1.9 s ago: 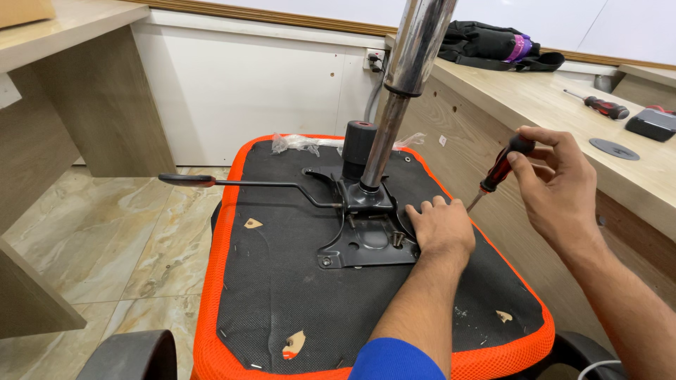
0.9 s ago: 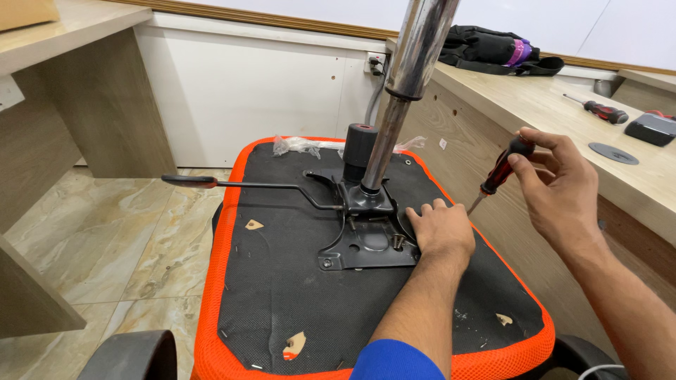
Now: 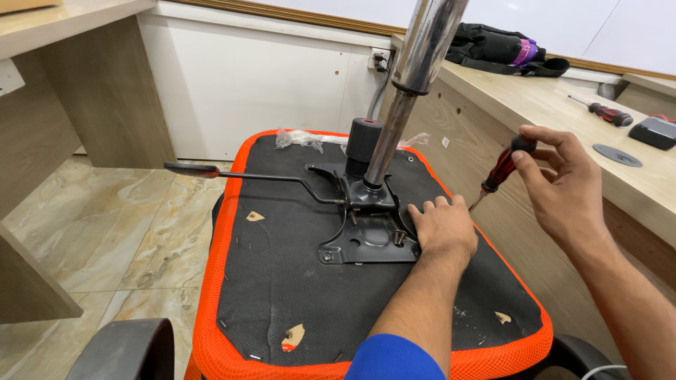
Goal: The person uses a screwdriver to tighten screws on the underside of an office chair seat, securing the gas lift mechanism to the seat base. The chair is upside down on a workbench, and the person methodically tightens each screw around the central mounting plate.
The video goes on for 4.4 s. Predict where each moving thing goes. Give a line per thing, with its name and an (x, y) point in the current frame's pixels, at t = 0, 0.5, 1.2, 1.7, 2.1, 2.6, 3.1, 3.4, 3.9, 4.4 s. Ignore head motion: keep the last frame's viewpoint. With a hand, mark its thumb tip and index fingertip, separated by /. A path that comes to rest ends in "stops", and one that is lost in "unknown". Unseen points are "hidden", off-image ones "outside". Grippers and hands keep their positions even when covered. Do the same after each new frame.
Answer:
left hand: (463, 233)/(454, 206) (462, 232)/(455, 215) (460, 230)/(455, 218) (460, 229)/(453, 215) (463, 231)/(451, 210) (459, 231)/(454, 220) (461, 231)/(453, 215) stops

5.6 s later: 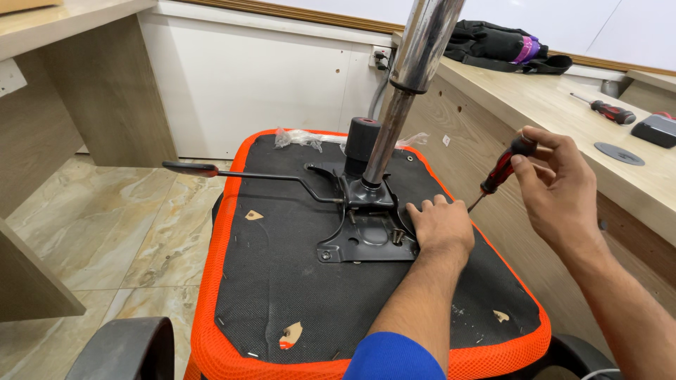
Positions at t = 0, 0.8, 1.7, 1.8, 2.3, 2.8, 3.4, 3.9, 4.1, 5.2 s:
left hand: (459, 229)/(454, 214) (457, 233)/(451, 212) (458, 234)/(453, 210) (461, 228)/(454, 206) (459, 229)/(454, 213) (459, 230)/(452, 211) (459, 230)/(453, 216) (460, 229)/(455, 218) (457, 222)/(457, 214) (465, 213)/(471, 175)

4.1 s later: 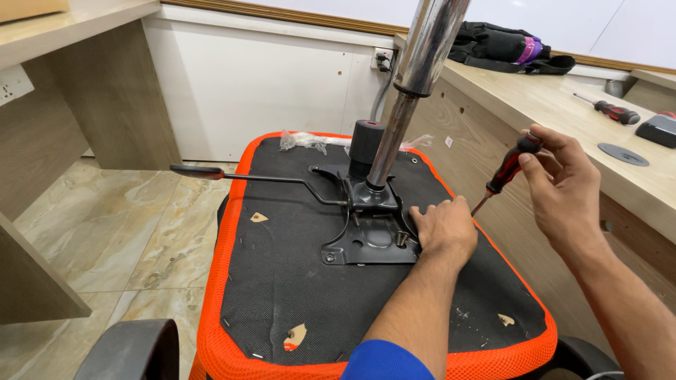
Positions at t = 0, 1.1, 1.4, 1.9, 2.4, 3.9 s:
left hand: (462, 225)/(461, 216) (470, 215)/(475, 177) (466, 174)/(475, 145) (406, 123)/(378, 128) (404, 133)/(395, 170) (407, 144)/(394, 171)
right hand: (524, 159)/(533, 134) (521, 158)/(541, 138) (516, 159)/(533, 137) (516, 160)/(533, 138) (506, 162)/(526, 136) (513, 173)/(544, 140)

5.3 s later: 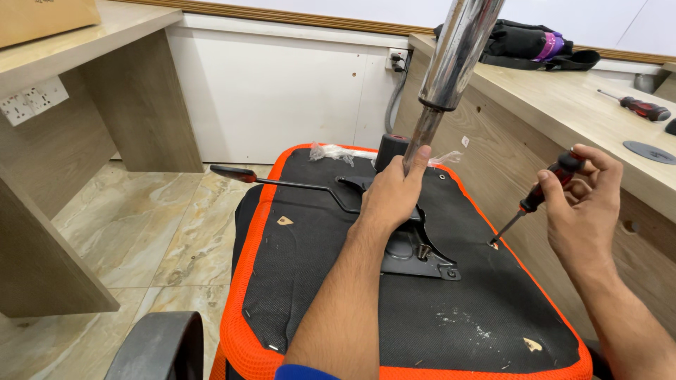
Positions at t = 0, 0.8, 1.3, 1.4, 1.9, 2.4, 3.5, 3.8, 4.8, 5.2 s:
red and black screwdriver: (537, 195) (534, 193) (534, 193) (532, 193) (529, 195) (530, 195) (530, 197) (510, 206) (504, 203) (503, 202)
left hand: (425, 148)/(412, 174) (485, 276)/(465, 265) (485, 281)/(459, 269) (483, 281)/(458, 269) (474, 260)/(468, 230) (450, 218)/(453, 214) (451, 275)/(442, 245) (447, 265)/(447, 252) (479, 246)/(479, 243) (479, 246)/(478, 243)
right hand: (547, 173)/(579, 149) (556, 177)/(578, 151) (555, 181)/(574, 152) (551, 177)/(570, 145) (540, 179)/(567, 157) (540, 175)/(569, 153) (552, 173)/(592, 146) (528, 185)/(562, 150) (506, 205)/(513, 185) (499, 213)/(507, 191)

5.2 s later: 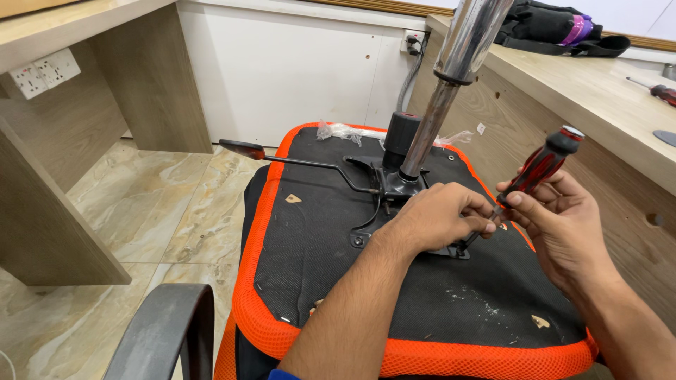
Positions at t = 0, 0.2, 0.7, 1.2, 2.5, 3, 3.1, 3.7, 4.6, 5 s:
right hand: (515, 196)/(525, 175) (511, 198)/(519, 178) (503, 200)/(513, 176) (505, 201)/(520, 178) (505, 198)/(520, 182) (502, 194)/(513, 182) (503, 194)/(513, 181) (508, 196)/(522, 181) stops

